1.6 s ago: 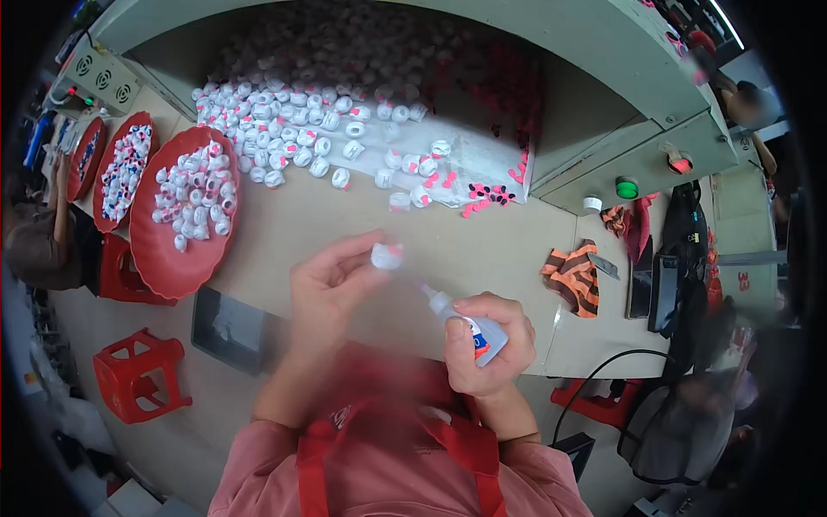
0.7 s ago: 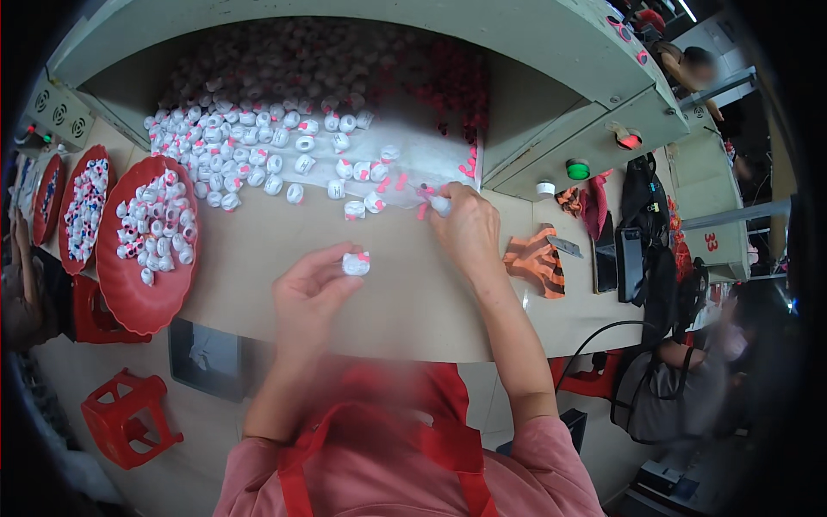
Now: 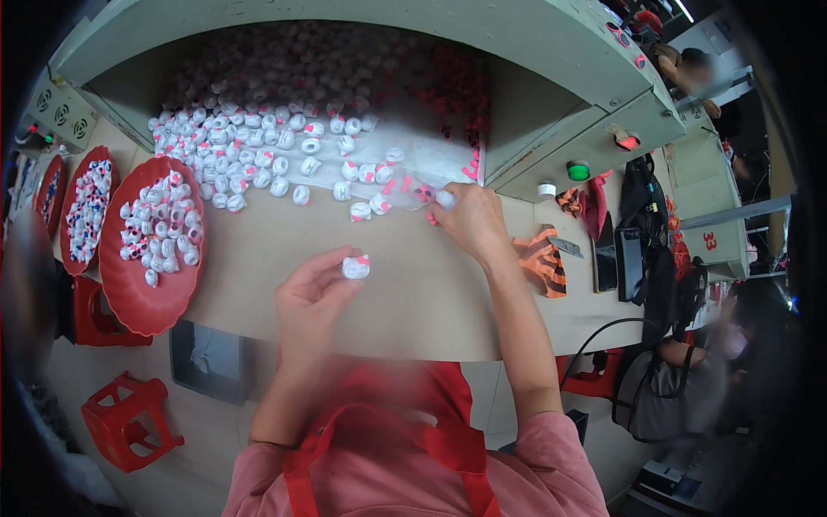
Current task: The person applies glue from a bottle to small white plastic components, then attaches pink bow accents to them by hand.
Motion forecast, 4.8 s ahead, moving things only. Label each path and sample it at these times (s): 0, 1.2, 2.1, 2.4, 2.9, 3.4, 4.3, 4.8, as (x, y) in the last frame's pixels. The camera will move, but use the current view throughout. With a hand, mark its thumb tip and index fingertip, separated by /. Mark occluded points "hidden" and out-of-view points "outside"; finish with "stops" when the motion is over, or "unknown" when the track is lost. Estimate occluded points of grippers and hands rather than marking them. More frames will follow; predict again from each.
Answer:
glue bottle with purple nozzle: (445, 199) (428, 271) (411, 278) (414, 267) (394, 273) (409, 266) (439, 324) (434, 329)
white plastic component: (355, 268) (367, 266) (354, 269) (350, 270) (278, 246) hidden hidden hidden
white plastic component: (301, 195) (301, 195) (301, 195) (301, 195) (301, 195) (276, 185) (355, 266) (354, 266)
small pink bow: (432, 218) (376, 266) (360, 270) (353, 265) (287, 245) hidden hidden hidden
left hand: (355, 283)/(350, 250) (364, 289)/(360, 255) (347, 281)/(348, 255) (338, 275)/(346, 252) (273, 256)/(268, 230) (302, 212)/(307, 190) (355, 284)/(351, 251) (351, 282)/(350, 253)
right hand: (438, 208)/(447, 199) (383, 279)/(391, 272) (373, 278)/(372, 276) (370, 269)/(375, 263) (353, 274)/(351, 257) (394, 279)/(404, 242) (415, 316)/(430, 294) (409, 321)/(422, 299)

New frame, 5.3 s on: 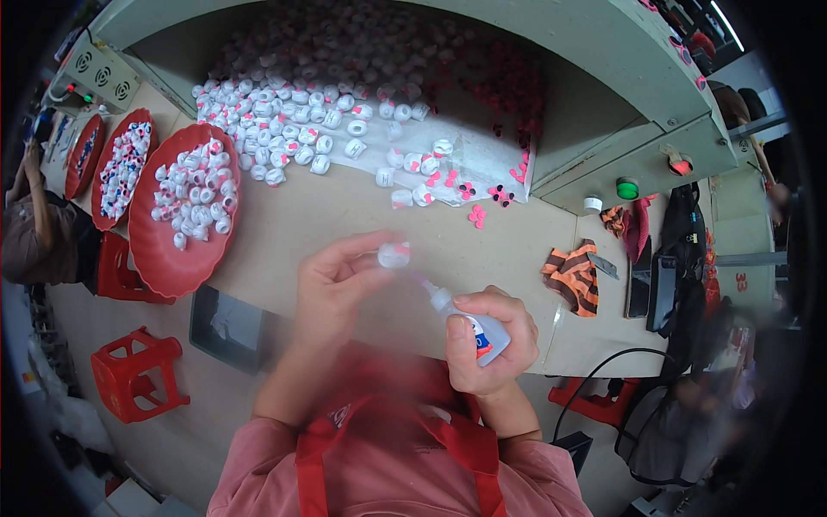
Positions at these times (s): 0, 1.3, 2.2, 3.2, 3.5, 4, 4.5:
glue bottle with purple nozzle: (474, 330) (594, 326) (489, 274) (494, 266) (485, 269) (387, 259) (477, 262)
white plastic component: (393, 255) (521, 268) (416, 227) (431, 238) (423, 246) (256, 211) hidden
white plastic component: (384, 177) (384, 177) (384, 177) (384, 177) (384, 177) (384, 177) (393, 194)
orange and brown striped cloth: (572, 275) (575, 310) (612, 277) stops
small pink bow: hidden hidden (439, 255) (439, 242) (429, 248) (263, 211) hidden
left hand: (386, 277)/(385, 232) (511, 275)/(515, 251) (407, 246)/(411, 206) (420, 252)/(430, 221) (405, 256)/(413, 223) (252, 221)/(252, 203) (373, 184)/(387, 169)
right hand: (452, 319)/(466, 299) (568, 316)/(569, 312) (447, 262)/(448, 251) (443, 256)/(453, 241) (435, 258)/(442, 247) (349, 256)/(356, 247) (463, 267)/(482, 237)

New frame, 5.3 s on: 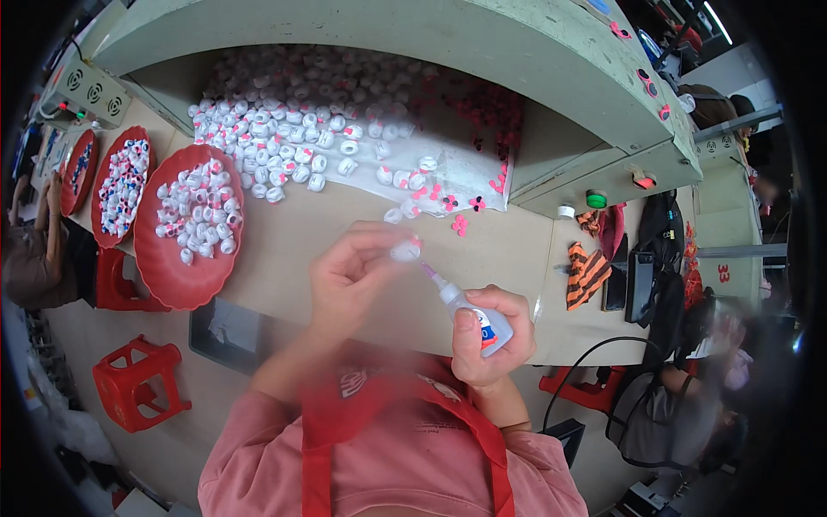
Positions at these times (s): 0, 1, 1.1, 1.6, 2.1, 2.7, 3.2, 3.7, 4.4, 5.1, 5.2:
glue bottle with purple nozzle: (479, 322) (486, 319) (485, 323) (499, 258) (505, 271) (465, 277) (465, 273) (456, 272) (429, 265) (458, 318) (457, 318)
white plastic component: (317, 182) (317, 182) (317, 182) (317, 182) (317, 182) (317, 182) (317, 182) (317, 182) (343, 207) (382, 243) (383, 245)
small pink bow: hidden hidden hidden hidden (460, 254) (400, 263) (409, 259) (410, 255) hidden hidden hidden
left hand: (400, 268)/(399, 240) (399, 264)/(399, 226) (399, 264)/(399, 226) (393, 252)/(393, 221) (405, 260)/(404, 224) (390, 263)/(392, 234) (394, 273)/(400, 239) (389, 264)/(395, 234) (323, 188)/(318, 169) (380, 258)/(377, 226) (379, 261)/(376, 229)
right hand: (459, 308)/(478, 293) (467, 305)/(481, 291) (466, 307)/(481, 295) (484, 250)/(487, 240) (464, 264)/(460, 252) (415, 272)/(422, 266) (416, 267)/(424, 253) (413, 266)/(419, 250) (399, 264)/(407, 234) (438, 307)/(455, 287) (437, 306)/(452, 287)

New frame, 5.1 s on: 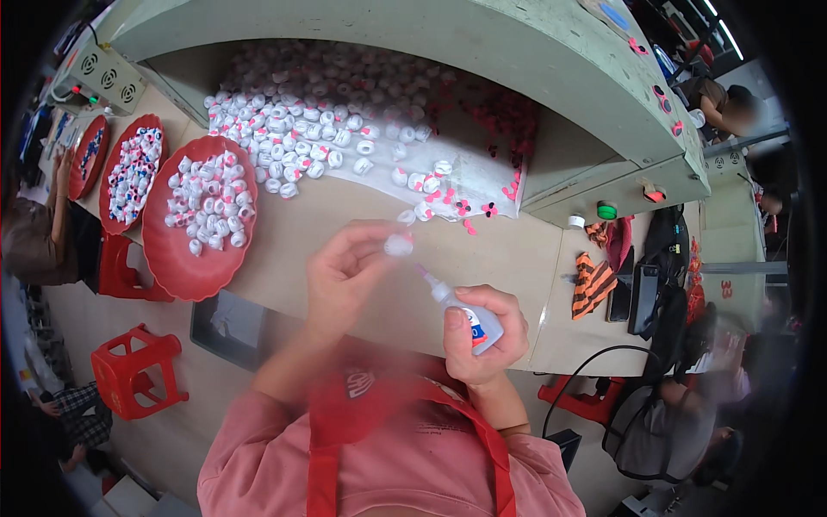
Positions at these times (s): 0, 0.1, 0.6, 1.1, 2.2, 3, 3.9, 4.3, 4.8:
glue bottle with purple nozzle: (470, 322) (469, 322) (467, 321) (482, 315) (473, 239) (495, 273) (496, 276) (474, 261) (490, 280)
small pink bow: (469, 226) (469, 226) (469, 226) (469, 226) (459, 234) (447, 274) (468, 262) (461, 254) (436, 260)
left hand: (394, 259)/(393, 227) (393, 263)/(392, 231) (389, 259)/(391, 231) (396, 263)/(391, 228) (398, 259)/(398, 229) (401, 249)/(401, 220) (403, 256)/(404, 224) (397, 252)/(397, 221) (409, 262)/(411, 232)
right hand: (451, 310)/(468, 291) (450, 309)/(465, 291) (446, 307)/(457, 290) (460, 300)/(472, 286) (461, 241)/(471, 228) (453, 263)/(456, 256) (470, 272)/(475, 263) (467, 262)/(476, 255) (441, 269)/(443, 256)

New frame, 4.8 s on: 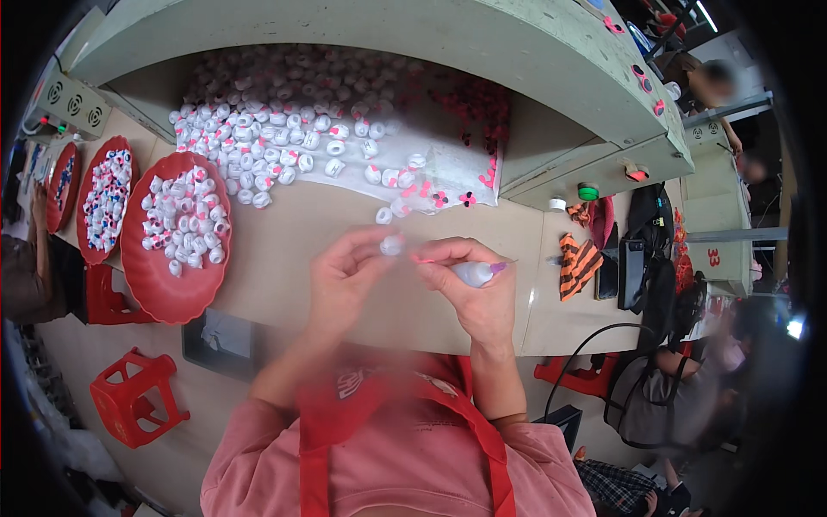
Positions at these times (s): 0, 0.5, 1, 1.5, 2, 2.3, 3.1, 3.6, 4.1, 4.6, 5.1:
glue bottle with purple nozzle: (474, 273) (461, 266) (451, 273) (442, 268) (451, 217) (455, 195) (409, 235) (437, 246) (448, 178) (487, 261) (497, 279)
white plastic component: (392, 246) (395, 250) (394, 253) (386, 251) (345, 239) (360, 230) hidden hidden hidden hidden hidden
white plastic component: (333, 167) (333, 167) (333, 167) (333, 167) (333, 167) (333, 167) (333, 167) hidden hidden hidden (406, 248)
small pink bow: (416, 258) (403, 258) (402, 255) (393, 253) (349, 245) (363, 235) hidden hidden hidden hidden hidden
bunch of pink bows: hidden hidden hidden hidden (458, 106) (433, 189) (452, 199) stops
left hand: (389, 261)/(389, 230) (391, 265)/(396, 241) (387, 264)/(391, 239) (376, 260)/(380, 234) (336, 246)/(342, 222) (343, 238)/(351, 217) (228, 214)/(218, 198) (346, 184)/(352, 176) (414, 304)/(426, 289) (436, 328)/(450, 322) (385, 250)/(400, 219)
right hand: (423, 266)/(424, 252) (410, 263)/(418, 259) (407, 263)/(413, 248) (401, 263)/(404, 249) (459, 105)/(452, 88) (455, 196)/(447, 171) (373, 242)/(378, 223) (426, 255)/(434, 225) (456, 181)/(454, 168) (480, 265)/(482, 243) (490, 286)/(499, 255)

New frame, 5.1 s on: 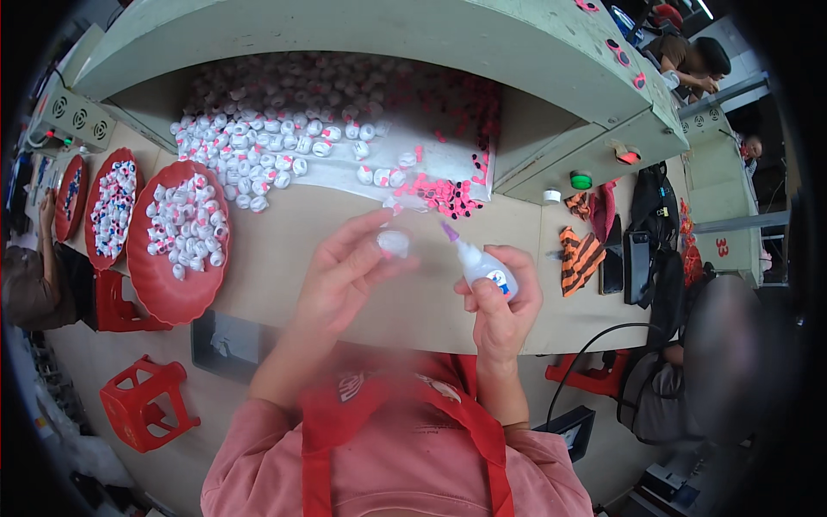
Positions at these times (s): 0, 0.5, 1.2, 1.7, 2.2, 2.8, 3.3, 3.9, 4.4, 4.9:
glue bottle with purple nozzle: (487, 273) (484, 298) (467, 316) (451, 314) (451, 317) (466, 318) (467, 272) (464, 265) (446, 263) (429, 266)
white plastic component: (393, 243) (384, 248) (364, 249) (372, 248) (371, 246) (377, 249) (373, 241) (390, 242) (386, 252) (380, 251)
small pink bow: hidden hidden hidden hidden hidden hidden hidden (417, 254) (395, 254) (388, 253)
left hand: (373, 246)/(388, 215) (361, 252)/(382, 221) (370, 263)/(361, 231) (372, 263)/(367, 233) (371, 265)/(365, 231) (376, 274)/(372, 229) (372, 262)/(369, 228) (386, 256)/(385, 227) (384, 264)/(386, 235) (373, 262)/(376, 234)
right hand: (478, 279)/(490, 249) (472, 303)/(487, 267) (444, 307)/(462, 284) (425, 304)/(439, 284) (427, 305)/(437, 286) (441, 303)/(453, 287) (460, 274)/(463, 256) (433, 256)/(436, 250) (407, 259)/(413, 249) (389, 263)/(395, 249)

